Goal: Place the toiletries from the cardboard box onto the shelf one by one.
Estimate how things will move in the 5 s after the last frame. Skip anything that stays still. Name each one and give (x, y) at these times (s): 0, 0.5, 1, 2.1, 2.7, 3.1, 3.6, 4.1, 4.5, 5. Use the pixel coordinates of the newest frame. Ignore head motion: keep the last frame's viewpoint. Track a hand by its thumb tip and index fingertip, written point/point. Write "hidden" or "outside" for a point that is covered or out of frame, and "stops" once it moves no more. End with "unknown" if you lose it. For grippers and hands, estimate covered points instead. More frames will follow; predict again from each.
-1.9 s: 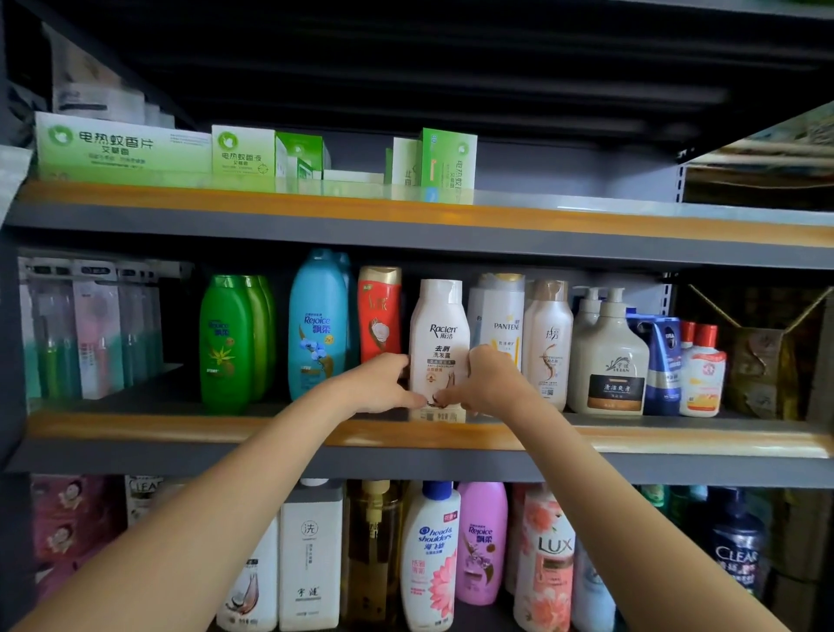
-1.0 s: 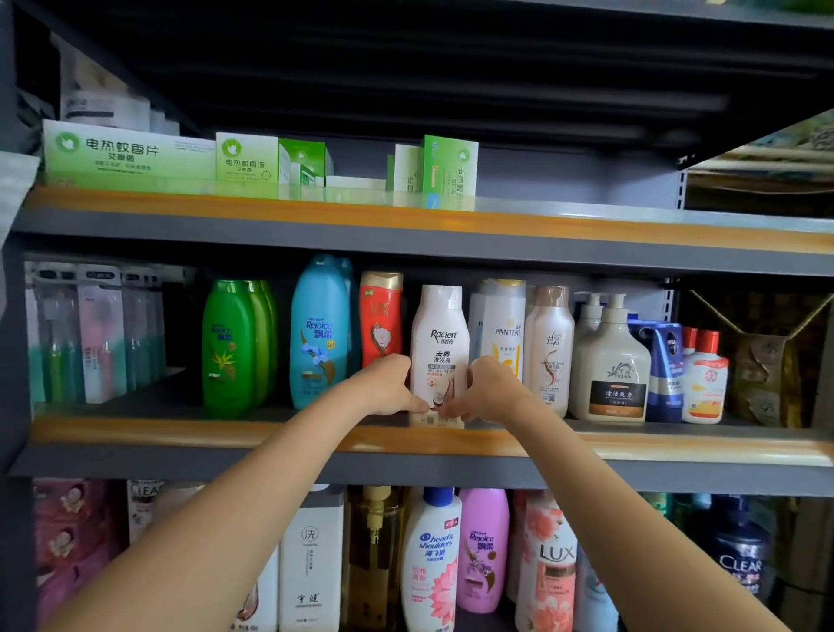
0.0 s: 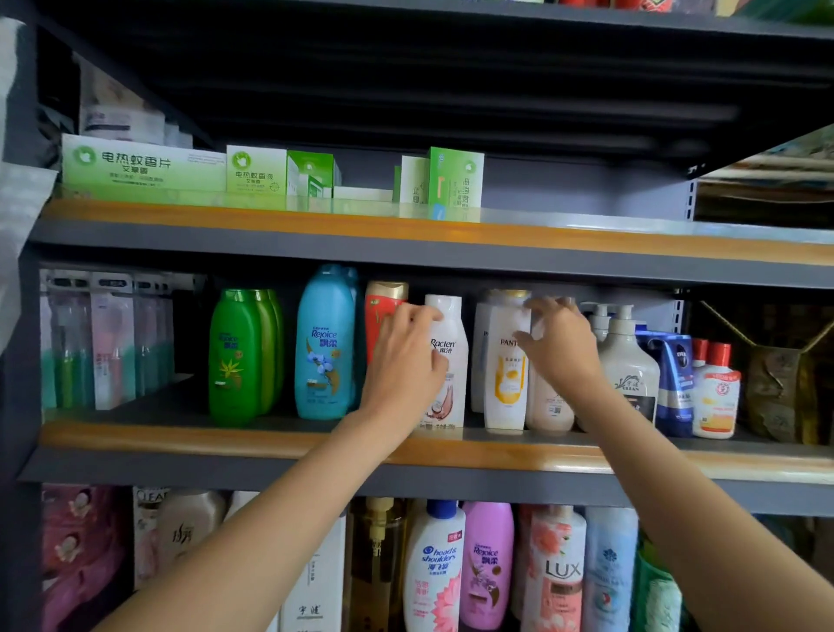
white and gold Pantene bottle: (507, 361) (506, 360) (500, 363) (499, 362) (503, 362) (505, 360) (505, 360) (510, 361) (514, 362) (594, 367)
beige bottle with brown cap: (553, 365) (553, 365) (553, 365) (553, 365) (553, 365) (553, 365) (560, 367) (594, 369) (644, 373) (654, 375)
left hand: (434, 341)/(438, 305) (473, 356)/(490, 326) (473, 369)/(487, 334) (461, 420)/(474, 406) (464, 411)/(481, 391) (492, 402)/(508, 384) (520, 389)/(527, 369) (523, 368)/(514, 314) (539, 380)/(493, 347) (617, 389)/(554, 344)
right hand: (517, 333)/(524, 305) (484, 322)/(513, 285) (479, 327)/(524, 293) (472, 402)/(502, 399) (478, 411)/(507, 407) (530, 371)/(582, 359) (524, 384)/(578, 362) (561, 377)/(614, 357) (616, 380)/(675, 360) (665, 363)/(700, 338)

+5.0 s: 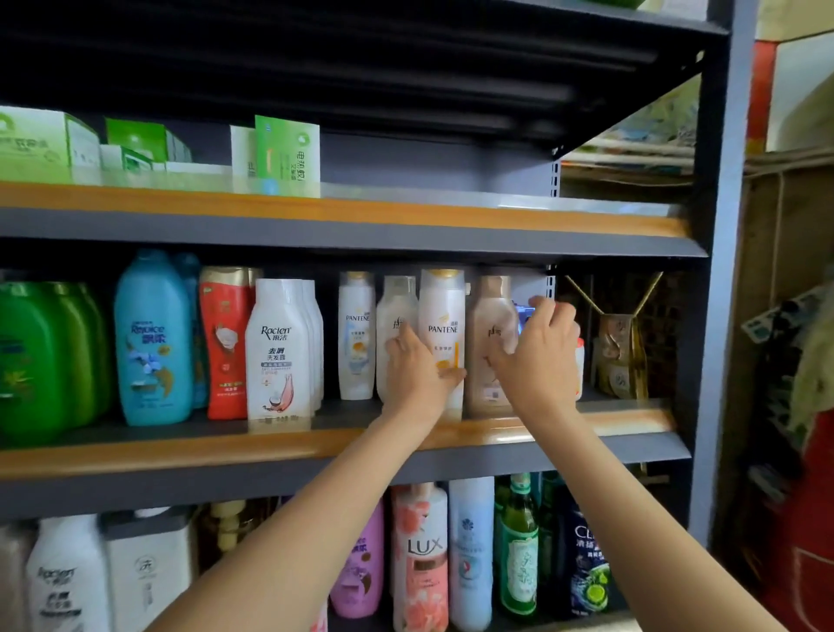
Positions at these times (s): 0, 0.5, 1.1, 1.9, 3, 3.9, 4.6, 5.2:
white and gold Pantene bottle: (442, 344) (435, 339) (435, 339) (435, 339) (438, 346) (339, 344) stops
white and blue Pantene bottle: (357, 335) (357, 335) (349, 341) (347, 341) (336, 341) hidden hidden hidden
left hand: (461, 364)/(406, 323) (293, 342)/(303, 304) (274, 338)/(288, 301) (279, 345)/(285, 304) (392, 384)/(391, 328) (316, 404)/(329, 375) (306, 402)/(320, 377) (342, 384)/(356, 359)
right hand: (498, 334)/(530, 308) (339, 302)/(352, 263) (333, 298)/(346, 263) (320, 366)/(360, 348) (416, 367)/(456, 351) (352, 364)/(359, 365) (332, 373)/(350, 382) (429, 325)/(467, 299)

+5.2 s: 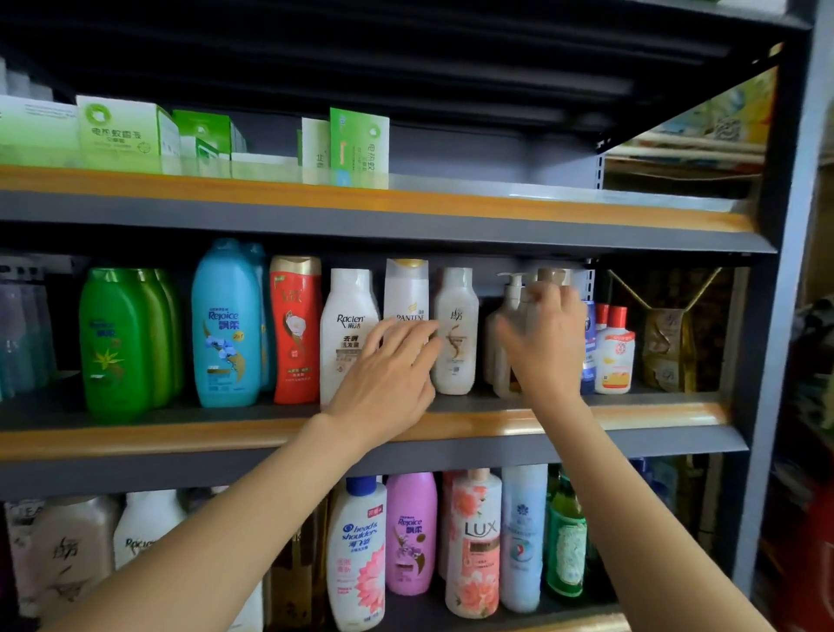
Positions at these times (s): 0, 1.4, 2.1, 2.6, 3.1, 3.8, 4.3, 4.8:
cream white Lafang bottle: (456, 331) (456, 331) (454, 330) (481, 326) (513, 336) stops
left hand: (418, 371)/(424, 348) (472, 381)/(469, 353) (407, 384)/(414, 358) (440, 386)/(435, 365) (509, 407)/(492, 358) (411, 368)/(413, 345) (385, 372)/(389, 352) (393, 376)/(403, 356)
right hand: (497, 316)/(532, 291) (540, 337)/(599, 301) (429, 342)/(483, 310) (450, 335)/(504, 306) (488, 353)/(529, 327) (444, 296)/(446, 266) (439, 317)/(468, 284) (443, 310)/(453, 254)

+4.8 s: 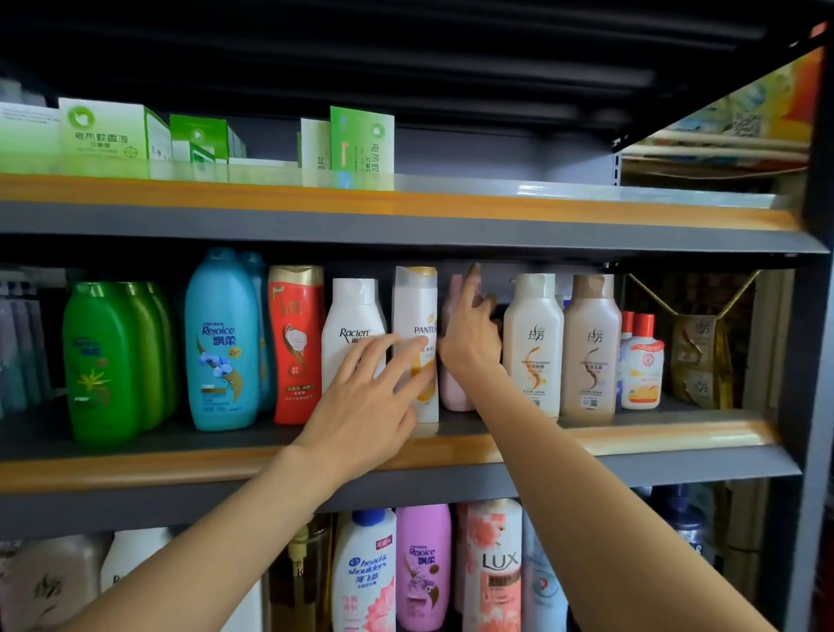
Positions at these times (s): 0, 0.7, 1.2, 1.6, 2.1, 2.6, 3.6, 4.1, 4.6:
beige bottle with brown cap: (590, 349) (590, 349) (590, 349) (590, 349) (590, 349) (599, 352) (502, 351) (479, 351) (479, 351)
cream white Lafang bottle: (533, 348) (529, 352) (501, 347) (468, 348) stops
left hand: (402, 396)/(413, 373) (416, 397)/(424, 375) (444, 394)/(437, 384) (437, 395)/(424, 395) (434, 404)/(421, 399) (459, 406)/(445, 403) (444, 403)/(427, 399) (469, 396)/(446, 369) (473, 398)/(441, 379)
right hand: (455, 321)/(465, 261) (505, 335)/(535, 287) (471, 334)/(531, 267) (437, 339)/(490, 299) (449, 335)/(491, 295) (552, 358)/(628, 311) (452, 361)/(503, 370) (449, 379)/(491, 359) (451, 385)/(485, 367)

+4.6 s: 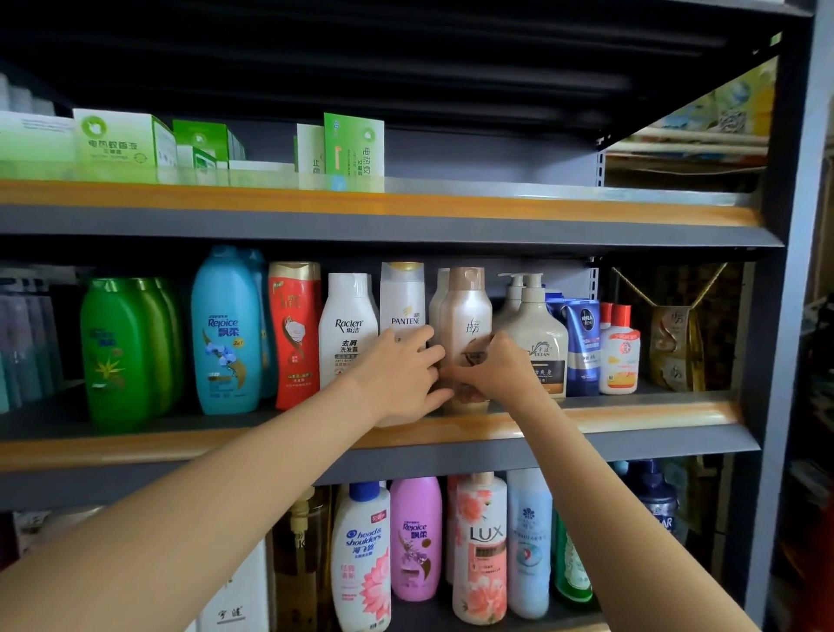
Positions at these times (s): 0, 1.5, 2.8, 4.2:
beige bottle with brown cap: (465, 340) (453, 339) (445, 339) (445, 339)
red shampoo bottle with gold cap: (294, 335) (294, 335) (266, 337) (301, 345)
left hand: (458, 381)/(430, 366) (342, 360)/(314, 333) (216, 338)/(229, 331) (304, 292)/(307, 262)
right hand: (439, 371)/(471, 355) (437, 348)/(482, 322) (227, 316)/(261, 249) (269, 308)/(318, 257)

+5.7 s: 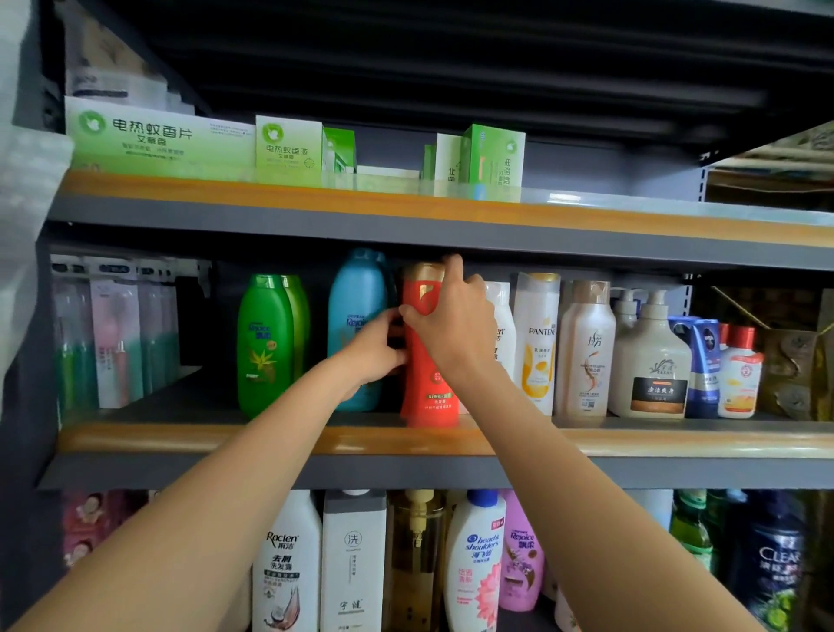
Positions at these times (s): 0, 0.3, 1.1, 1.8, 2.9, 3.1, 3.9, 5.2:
blue Rejoice shampoo bottle: (357, 330) (357, 330) (357, 330) (358, 329) (364, 331) (357, 331) (292, 332) (288, 331)
left hand: (409, 355)/(405, 312) (402, 366)/(404, 311) (383, 362)/(392, 327) (354, 356)/(341, 328) (353, 336)/(350, 325) (350, 326)/(341, 327) (298, 327)/(279, 305) (285, 329)/(268, 297)
right hand: (403, 303)/(442, 266) (405, 303)/(443, 267) (418, 301)/(432, 268) (346, 370)/(381, 322) (345, 359)/(396, 311) (335, 352)/(387, 308) (268, 365)/(330, 326) (376, 318)/(381, 256)

